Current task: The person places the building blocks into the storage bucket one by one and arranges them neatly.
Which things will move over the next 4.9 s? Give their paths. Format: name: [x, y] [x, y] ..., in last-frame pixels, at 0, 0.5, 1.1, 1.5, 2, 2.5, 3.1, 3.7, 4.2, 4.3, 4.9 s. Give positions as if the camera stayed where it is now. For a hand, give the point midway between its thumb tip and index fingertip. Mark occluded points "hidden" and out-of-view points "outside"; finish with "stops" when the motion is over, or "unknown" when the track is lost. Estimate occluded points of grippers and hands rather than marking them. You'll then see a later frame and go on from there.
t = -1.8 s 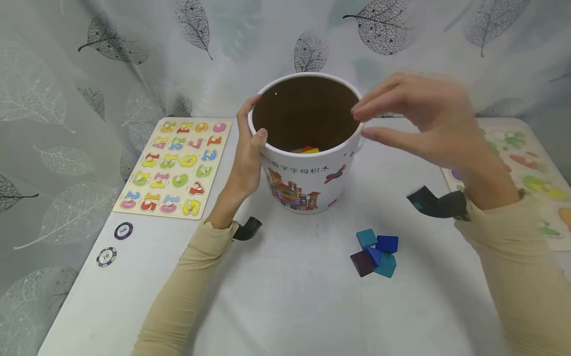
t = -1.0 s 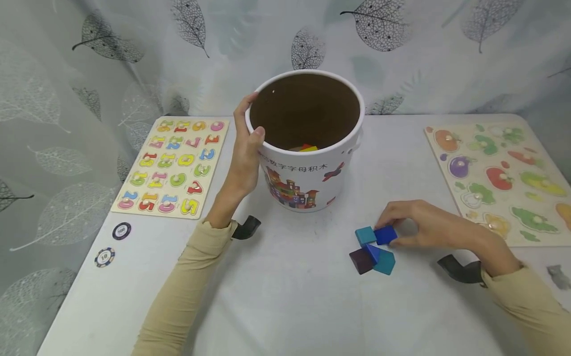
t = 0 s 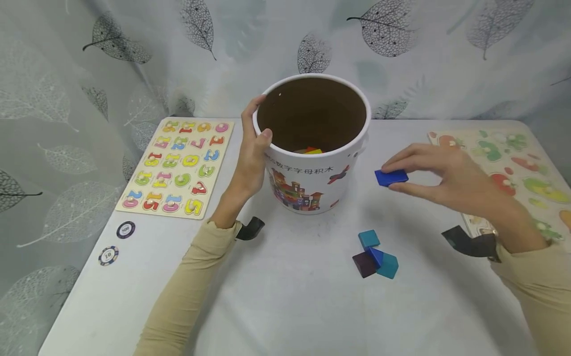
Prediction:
blue rectangular block: [391, 177] [350, 103] hidden hidden hidden hidden hidden hidden hidden hidden hidden
blue triangular block: [377, 256] [377, 256] [377, 256] [377, 256] [380, 257] [376, 231] [378, 234] [364, 125] [337, 111] [337, 112] hidden
right hand: [393, 185] [354, 110] [349, 115] [372, 198] [378, 263] [376, 237] [380, 239] [371, 135] [341, 116] [342, 118] [362, 182]

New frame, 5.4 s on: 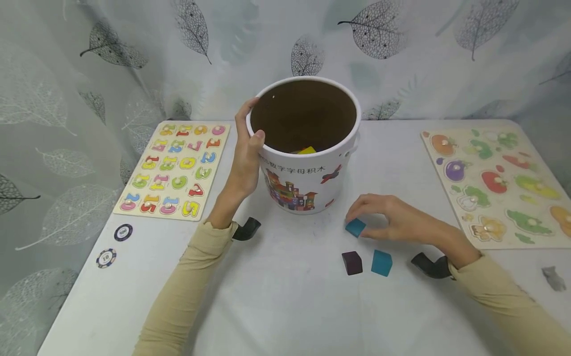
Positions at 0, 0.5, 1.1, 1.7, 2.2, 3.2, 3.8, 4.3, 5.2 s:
small teal cube block: [355, 227] [355, 228] [352, 177] [322, 105] hidden hidden hidden hidden hidden
dark purple block: [352, 262] [352, 262] [352, 262] [352, 262] [352, 262] [352, 262] [351, 247] [341, 132] hidden
right hand: [357, 230] [356, 233] [360, 183] [332, 109] [334, 120] [355, 263] [354, 253] [350, 139] [338, 132]

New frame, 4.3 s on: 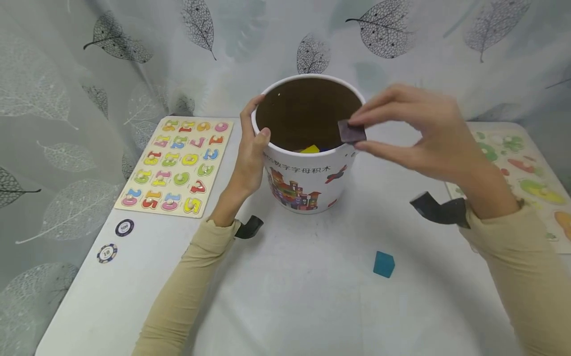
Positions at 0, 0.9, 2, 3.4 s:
teal cube block: [384, 264] [384, 264] [384, 265] [334, 101]
right hand: [358, 138] [345, 131] [385, 270] [342, 105]

